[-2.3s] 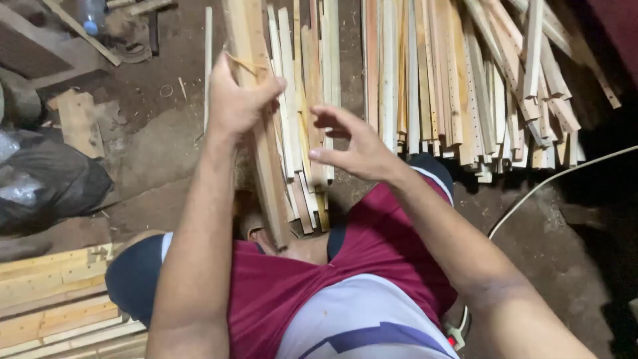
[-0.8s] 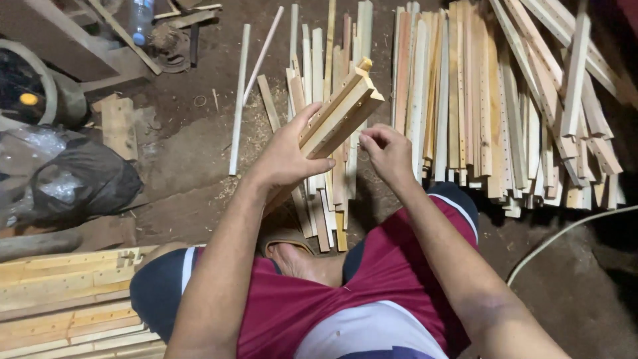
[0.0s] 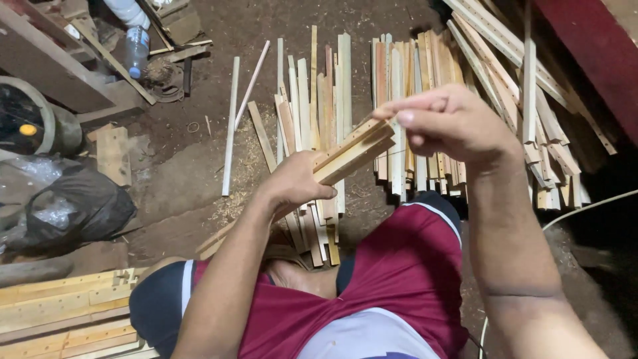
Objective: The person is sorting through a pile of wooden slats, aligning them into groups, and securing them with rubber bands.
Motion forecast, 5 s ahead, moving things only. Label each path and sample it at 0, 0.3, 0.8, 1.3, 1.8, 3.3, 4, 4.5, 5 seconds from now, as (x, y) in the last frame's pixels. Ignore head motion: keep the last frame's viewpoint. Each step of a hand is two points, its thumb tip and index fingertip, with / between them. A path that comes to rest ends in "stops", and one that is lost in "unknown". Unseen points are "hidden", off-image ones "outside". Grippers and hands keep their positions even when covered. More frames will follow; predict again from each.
bundle of tan wooden slats: (314, 175) (311, 169) (257, 152) (175, 185) (22, 307) (58, 291) stops
bundle of pink and yellow drilled slats: hidden hidden hidden hidden hidden (379, 125) (373, 109) (321, 155) (270, 149)
rubber band: (211, 242) (234, 248) (273, 258) (286, 212) (193, 251) hidden hidden hidden hidden
rubber band: (395, 138) (321, 159) (259, 121) (88, 216) outside hidden hidden hidden hidden
left hand: (331, 197)/(332, 178) (333, 188)/(327, 135) (288, 127)/(276, 114) (68, 106)/(98, 119) (9, 274)/(6, 306) (237, 72)/(269, 79) (280, 126)/(283, 132) (320, 148)/(326, 158) (269, 131)/(276, 142)
right hand: (403, 114)/(377, 114) (418, 69)/(383, 63) (318, 160)/(314, 118) (337, 172)/(304, 176) (219, 265)/(205, 244) (349, 178)/(358, 167) (375, 172)/(374, 171) (336, 239)/(332, 241) (317, 202)/(331, 200)

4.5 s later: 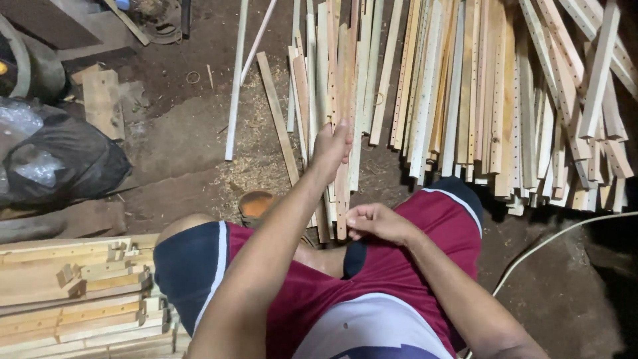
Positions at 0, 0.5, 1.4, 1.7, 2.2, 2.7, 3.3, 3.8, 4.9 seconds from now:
bundle of pink and yellow drilled slats: (343, 130) (284, 119) (294, 122) (275, 125) (272, 132) (275, 134) (298, 136) (277, 135) (287, 138)
plain pinkish wooden slat: hidden (345, 92) (344, 85) (354, 88) (381, 101) stops
left hand: (341, 120)/(346, 132) (284, 96)/(291, 109) (289, 107)/(302, 117) (266, 103)/(278, 114) (263, 103)/(277, 114) (267, 105)/(282, 116) (286, 119)/(298, 128) (282, 102)/(284, 122) (297, 119)/(291, 128)
right hand: (348, 222)/(343, 222) (329, 175)/(343, 173) (355, 167)/(347, 169) (354, 164)/(352, 157) (331, 170)/(336, 179) (348, 174)/(355, 175) (316, 197)/(312, 184) (358, 171)/(366, 158) (354, 153)/(357, 156)

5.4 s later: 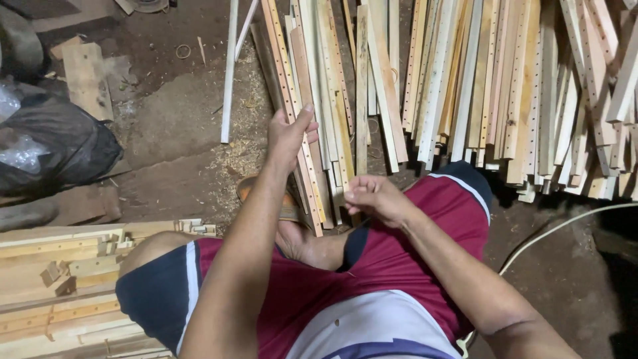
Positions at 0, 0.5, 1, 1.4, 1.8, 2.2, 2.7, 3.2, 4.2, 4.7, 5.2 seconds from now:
bundle of pink and yellow drilled slats: (293, 115) (271, 112) (285, 115) (300, 111) (277, 107) (253, 104) (250, 109) (243, 98) (258, 94) (266, 106) (236, 118)
left hand: (308, 108)/(299, 114) (289, 107)/(276, 109) (294, 107)/(282, 113) (312, 116)/(295, 113) (302, 110)/(297, 102) (273, 80)/(268, 85) (267, 84)/(265, 90) (271, 91)/(270, 100) (286, 99)/(283, 111) (288, 116)/(276, 115) (252, 93)/(198, 102)
right hand: (348, 195)/(346, 192) (345, 131)/(348, 127) (353, 183)/(352, 180) (324, 195)/(339, 164) (310, 167)/(305, 160) (396, 127)/(401, 128) (340, 152)/(345, 153) (327, 89)/(336, 91) (335, 136)/(340, 116) (327, 202)/(329, 180) (345, 163)/(341, 167)

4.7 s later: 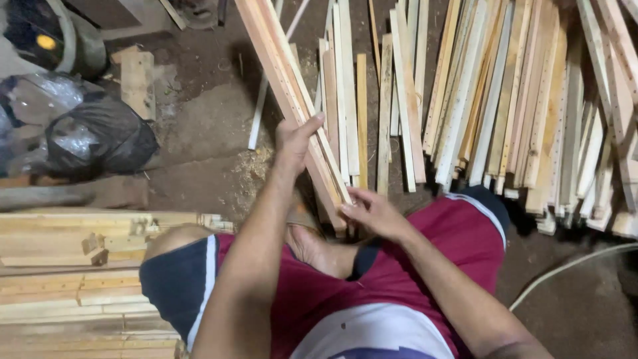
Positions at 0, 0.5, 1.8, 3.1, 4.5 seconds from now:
bundle of pink and yellow drilled slats: (294, 112) (265, 120) (279, 121) (259, 91) (272, 103)
left hand: (313, 122)/(302, 121) (283, 98)/(232, 103) (301, 112)/(285, 106) (263, 69)/(267, 56) (292, 73)/(293, 68)
right hand: (344, 206)/(347, 187) (363, 173)/(359, 176) (376, 158)/(374, 155) (338, 220)/(339, 174) (335, 199)/(327, 189)

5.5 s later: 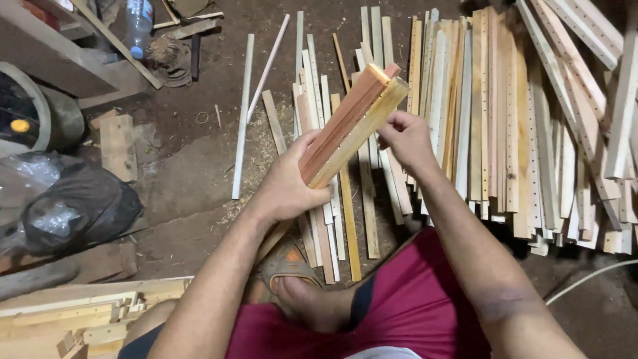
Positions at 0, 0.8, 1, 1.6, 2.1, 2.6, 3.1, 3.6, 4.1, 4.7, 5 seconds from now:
bundle of pink and yellow drilled slats: (324, 160) (344, 212) (339, 203) (250, 169) (227, 187) (296, 169) (332, 198) (333, 215) (337, 221) (241, 213) (153, 269)
rubber band: (384, 135) (429, 140) (443, 141) (195, 109) (230, 206) (261, 289) hidden hidden hidden hidden (268, 293)
rubber band: hidden hidden hidden hidden hidden hidden hidden (365, 210) (422, 195) (123, 146) hidden
left hand: (328, 196)/(324, 137) (357, 251)/(362, 214) (344, 243)/(357, 201) (259, 130)/(255, 126) (327, 178)/(330, 174) (322, 177)/(306, 132) (361, 225)/(355, 162) (358, 244)/(354, 213) (346, 255)/(347, 232) (139, 124)/(173, 134) outside
right hand: (378, 124)/(376, 129) (404, 141)/(387, 137) (456, 124)/(437, 123) (313, 297)/(326, 219) (365, 193)/(366, 147) (385, 205)/(384, 210) (367, 189)/(367, 192) (363, 214)/(361, 208) (446, 187)/(413, 173) (285, 281)/(292, 220) (290, 295)/(280, 271)

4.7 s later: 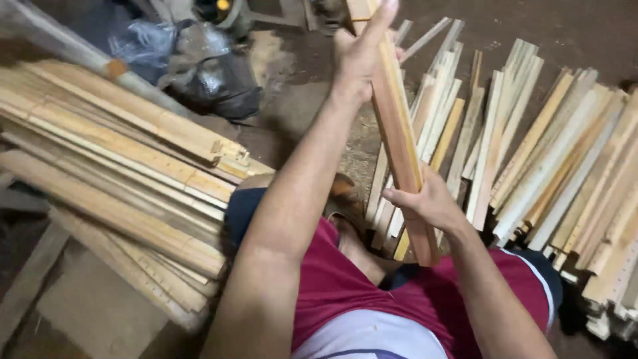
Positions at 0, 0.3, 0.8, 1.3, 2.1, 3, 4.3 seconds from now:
bundle of pink and yellow drilled slats: (394, 115) (329, 113) (92, 142) (138, 134) (215, 162) stops
plain pinkish wooden slat: (495, 150) (495, 150) (495, 150) (497, 143) (500, 133) hidden hidden
pale drilled wooden slat: hidden hidden hidden hidden hidden (502, 126) (410, 80)
left hand: (392, 4)/(390, 31) (248, 3)/(263, 15) (83, 104)/(45, 126) (138, 91)/(93, 84) (464, 68)/(468, 89) (445, 124)/(439, 132) (409, 112)/(403, 123)
right hand: (383, 192)/(398, 160) (385, 202)/(379, 186) (191, 198)/(189, 151) (209, 156)/(209, 138) (470, 181)/(480, 173) (484, 189)/(466, 196) (419, 202)/(424, 204)

